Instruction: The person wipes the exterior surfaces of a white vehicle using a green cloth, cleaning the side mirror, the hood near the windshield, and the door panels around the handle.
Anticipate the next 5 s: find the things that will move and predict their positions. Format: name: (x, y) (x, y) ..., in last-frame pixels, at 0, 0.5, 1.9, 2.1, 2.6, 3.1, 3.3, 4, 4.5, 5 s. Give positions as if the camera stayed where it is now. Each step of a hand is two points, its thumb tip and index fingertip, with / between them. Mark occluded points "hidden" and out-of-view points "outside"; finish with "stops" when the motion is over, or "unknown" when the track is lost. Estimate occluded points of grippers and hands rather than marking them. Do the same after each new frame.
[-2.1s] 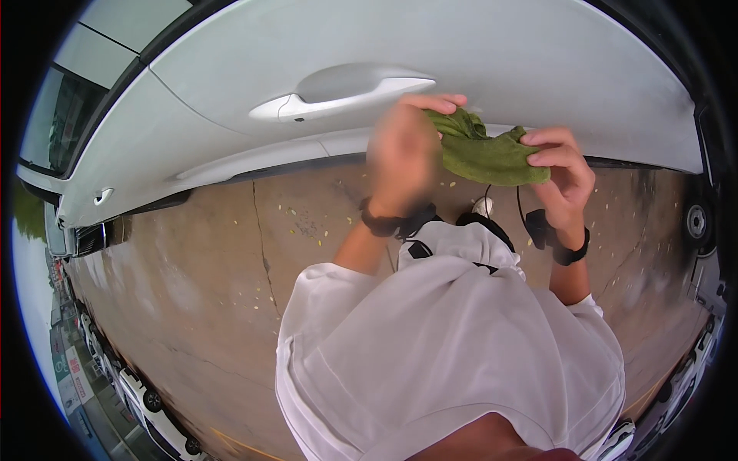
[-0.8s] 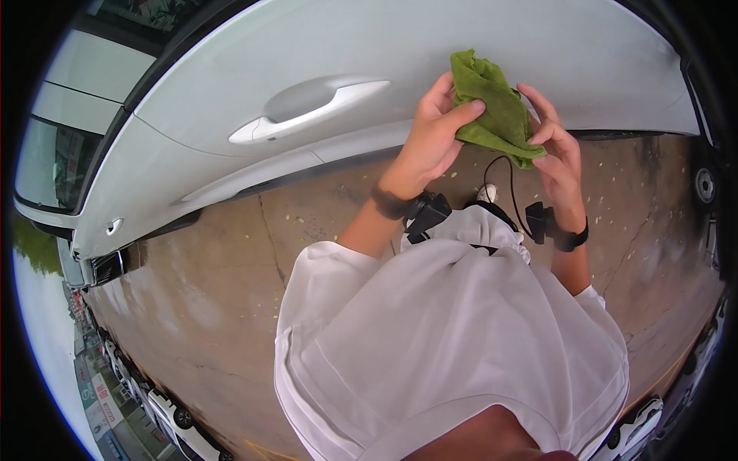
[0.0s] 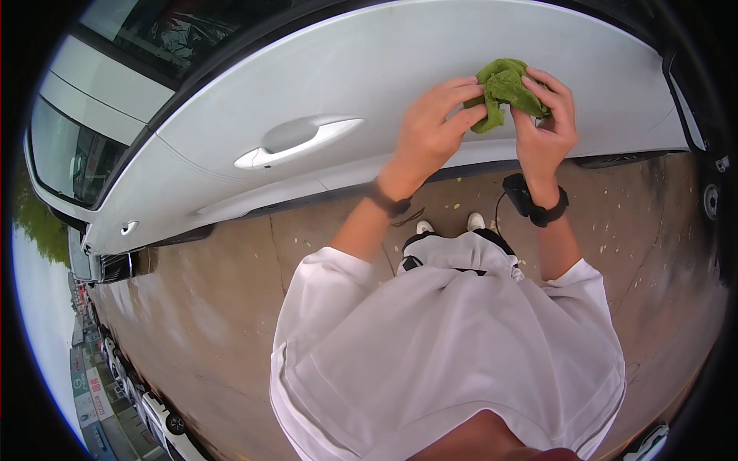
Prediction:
green cloth: (505, 90) (500, 65) (541, 77) (569, 51) (541, 116) (567, 115) (559, 114) (488, 135) (511, 53) (494, 138)
left hand: (465, 110)/(482, 105) (486, 92)/(497, 80) (522, 88)/(540, 64) (547, 61)/(566, 38) (520, 124)/(537, 103) (551, 114)/(567, 101) (540, 112)/(556, 97) (470, 137)/(480, 117) (481, 65)/(498, 35) (476, 139)/(488, 127)
right hand: (512, 96)/(520, 75) (511, 88)/(519, 54) (558, 86)/(549, 65) (576, 66)/(573, 43) (554, 118)/(545, 103) (570, 118)/(568, 101) (561, 114)/(557, 97) (511, 139)/(490, 116) (525, 62)/(510, 36) (509, 140)/(495, 124)

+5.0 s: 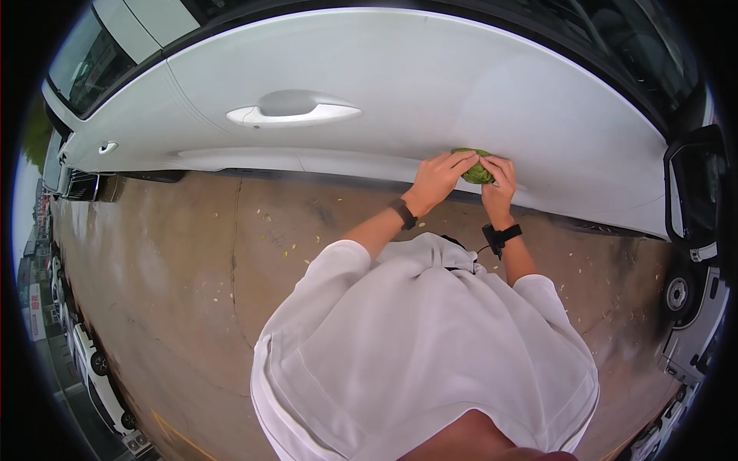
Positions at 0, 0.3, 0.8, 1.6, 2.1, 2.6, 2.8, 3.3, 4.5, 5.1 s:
green cloth: (476, 168) (520, 143) (558, 69) (487, 47) (427, 164) (511, 99) (475, 58) (433, 163) (420, 151) (494, 92)
left hand: (459, 164)/(474, 156) (499, 143)/(520, 130) (528, 66)/(557, 45) (452, 49)/(480, 27) (408, 165)/(424, 147) (481, 94)/(505, 75) (441, 65)/(465, 40) (415, 159)/(428, 146) (402, 153)/(414, 133) (466, 94)/(484, 69)
right hand: (491, 174)/(482, 156) (526, 153)/(525, 130) (560, 75)/(563, 50) (510, 59)/(494, 26) (449, 164)/(430, 149) (519, 108)/(514, 77) (495, 76)/(481, 40) (453, 164)/(435, 146) (440, 152)/(422, 134) (500, 100)/(492, 70)

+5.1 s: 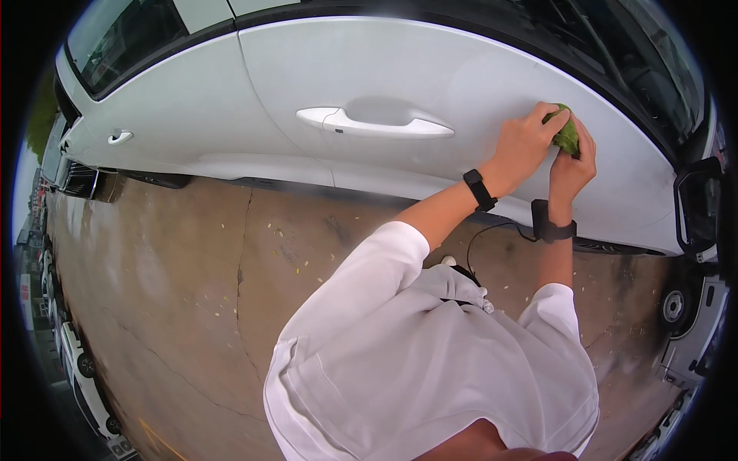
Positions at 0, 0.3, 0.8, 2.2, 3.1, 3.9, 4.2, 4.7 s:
green cloth: (565, 131) (565, 121) (373, 57) (329, 35) (308, 25) (330, 45) (372, 101) (352, 84)
left hand: (543, 129)/(564, 112) (542, 116)/(564, 102) (354, 66)/(369, 32) (306, 47)/(316, 16) (286, 39)/(291, 10) (309, 58)/(320, 26) (348, 102)/(366, 77) (331, 88)/(345, 62)
right hand: (565, 138)/(566, 112) (567, 124)/(570, 101) (404, 59)/(383, 33) (361, 35)/(332, 14) (336, 29)/(305, 7) (359, 51)/(329, 26) (402, 105)/(377, 79) (386, 91)/(360, 63)

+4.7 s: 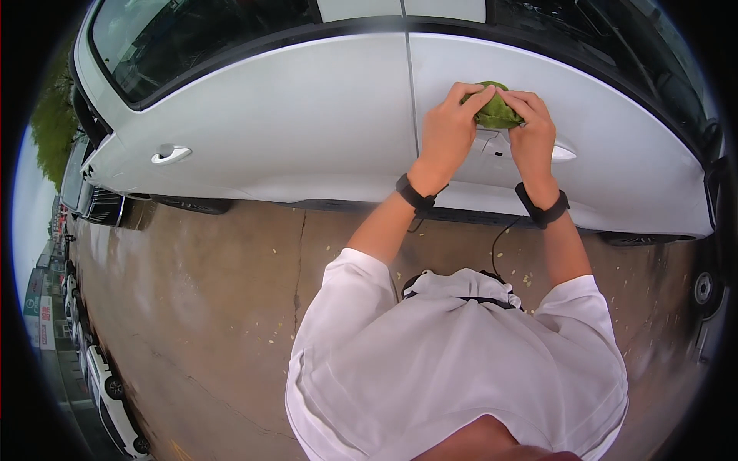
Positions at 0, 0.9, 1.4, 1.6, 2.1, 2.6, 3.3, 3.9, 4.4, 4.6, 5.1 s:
green cloth: (494, 108) (537, 177) (466, 151) (473, 158) (569, 180) (539, 185) (598, 179) (581, 129) (607, 160) (582, 147) (614, 145)
left hand: (468, 110)/(493, 87) (514, 171)/(532, 155) (452, 159)/(469, 129) (455, 161)/(474, 131) (554, 178)/(573, 163) (523, 188)/(530, 166) (582, 169)/(583, 166) (570, 137)/(585, 123) (593, 161)/(606, 156) (563, 154)/(580, 140) (596, 147)/(608, 139)
right hand: (518, 117)/(502, 89) (544, 181)/(538, 158) (490, 162)/(475, 132) (498, 167)/(483, 139) (568, 180)/(573, 162) (550, 186)/(548, 165) (621, 179)/(613, 172) (585, 141)/(589, 132) (606, 171)/(611, 159) (587, 158)/(590, 145) (614, 159)/(618, 146)

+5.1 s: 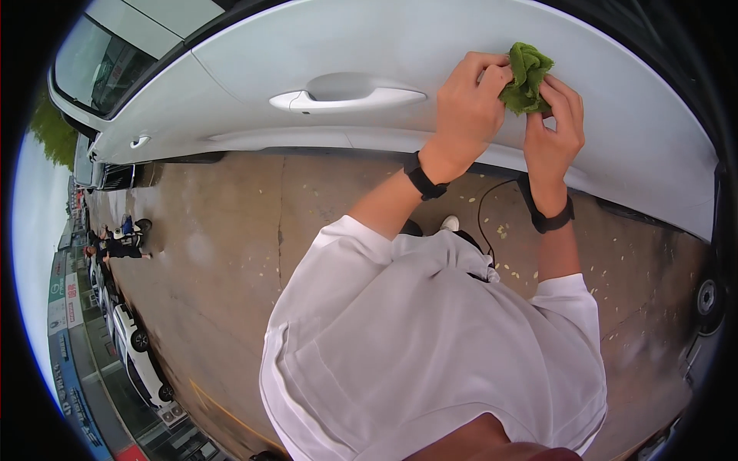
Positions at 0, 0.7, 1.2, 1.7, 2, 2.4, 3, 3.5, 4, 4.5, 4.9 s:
green cloth: (527, 78) (348, 53) (381, 57) outside outside (494, 95) (596, 177) (571, 166) (542, 152) (565, 160) (568, 161)
left hand: (490, 81)/(502, 69) (340, 68)/(338, 52) (355, 75)/(358, 54) (347, 9)/outside outside (466, 97)/(478, 78) (578, 178)/(591, 170) (552, 168)/(564, 162) (523, 154)/(529, 145) (546, 163)/(556, 157) (549, 166)/(561, 159)
right hand: (535, 100)/(531, 79) (387, 66)/(363, 48) (407, 71)/(386, 53) (401, 4)/outside (478, 5)/outside (511, 120)/(503, 95) (584, 181)/(592, 179) (565, 170)/(573, 165) (539, 158)/(546, 154) (558, 164)/(567, 160) (567, 169)/(573, 162)

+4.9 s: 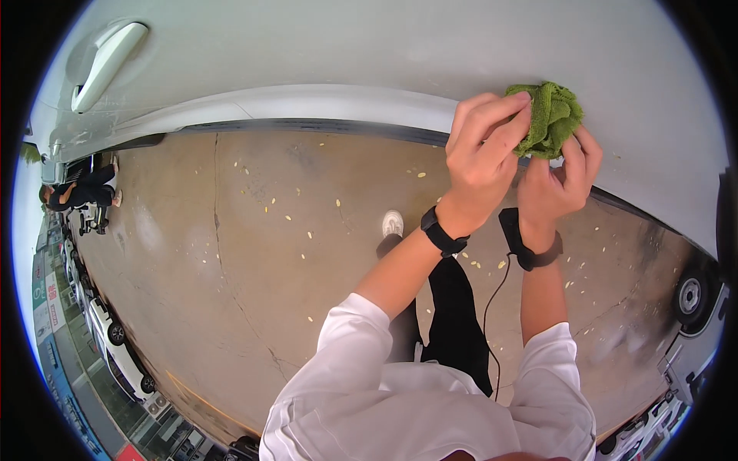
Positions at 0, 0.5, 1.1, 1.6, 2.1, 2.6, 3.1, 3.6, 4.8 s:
green cloth: (549, 118) (575, 144) (644, 178) (711, 202) (598, 159) hidden (574, 155) (674, 184) (637, 139)
left hand: (511, 124)/(533, 108) (544, 146)/(572, 132) (631, 186)/(649, 178) (695, 210)/(709, 202) (580, 163)/(600, 151) unknown
right hand: (545, 132)/(557, 120) (565, 153)/(577, 145) (625, 180)/(638, 178) (686, 193)/(698, 193) (595, 170)/(602, 159) unknown

